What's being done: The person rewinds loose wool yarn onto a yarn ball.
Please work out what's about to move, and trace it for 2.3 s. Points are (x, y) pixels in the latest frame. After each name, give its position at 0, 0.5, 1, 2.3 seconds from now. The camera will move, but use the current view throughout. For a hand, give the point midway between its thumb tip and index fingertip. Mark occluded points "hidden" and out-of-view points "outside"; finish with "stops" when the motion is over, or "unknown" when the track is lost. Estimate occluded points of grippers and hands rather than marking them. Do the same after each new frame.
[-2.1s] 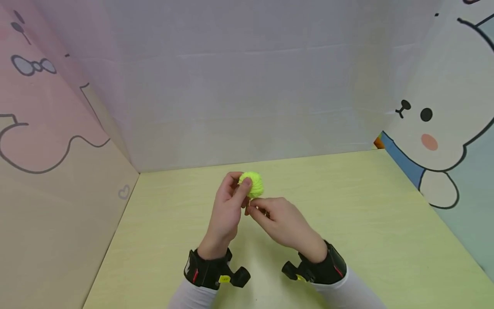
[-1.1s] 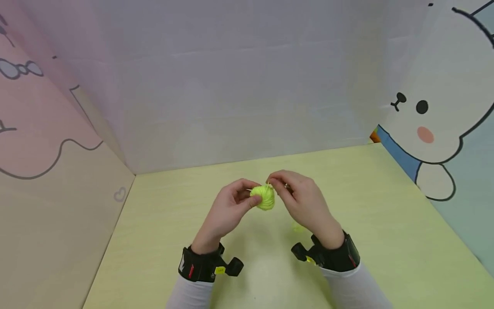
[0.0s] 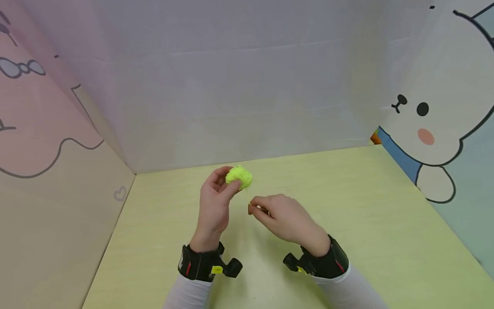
neon yellow yarn ball: (239, 178) (240, 178) (260, 196) (241, 179)
left hand: (236, 175) (239, 172) (261, 192) (238, 173)
right hand: (250, 213) (253, 223) (267, 192) (255, 219)

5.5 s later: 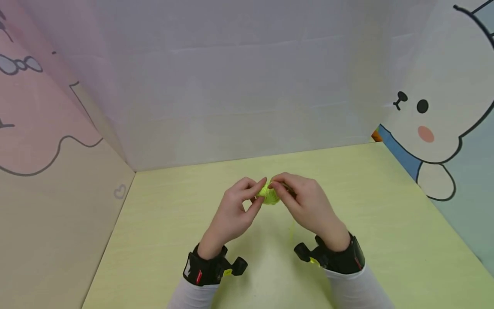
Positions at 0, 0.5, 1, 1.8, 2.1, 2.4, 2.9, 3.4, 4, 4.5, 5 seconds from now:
neon yellow yarn ball: (269, 194) (268, 195) (241, 172) (259, 193) (263, 200) (261, 198) (233, 171) (243, 179) (259, 201) (250, 193) (237, 176)
left hand: (266, 191) (259, 185) (231, 168) (254, 186) (258, 193) (253, 189) (224, 167) (235, 172) (255, 193) (242, 183) (227, 170)
right hand: (271, 188) (271, 183) (259, 206) (268, 188) (266, 185) (264, 187) (258, 208) (260, 201) (264, 187) (257, 195) (254, 206)

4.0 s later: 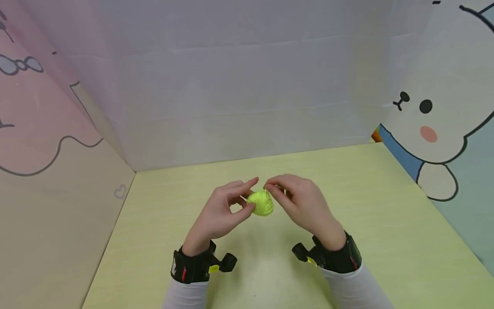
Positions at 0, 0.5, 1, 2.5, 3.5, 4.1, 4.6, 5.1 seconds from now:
neon yellow yarn ball: (261, 203) (252, 194) (239, 177) (256, 201) (249, 181) (257, 196) (261, 178) (266, 176)
left hand: (257, 194) (245, 185) (229, 171) (250, 190) (240, 174) (252, 187) (259, 177) (261, 175)
right hand: (266, 189) (260, 196) (256, 207) (262, 194) (259, 201) (257, 194) (259, 180) (265, 175)

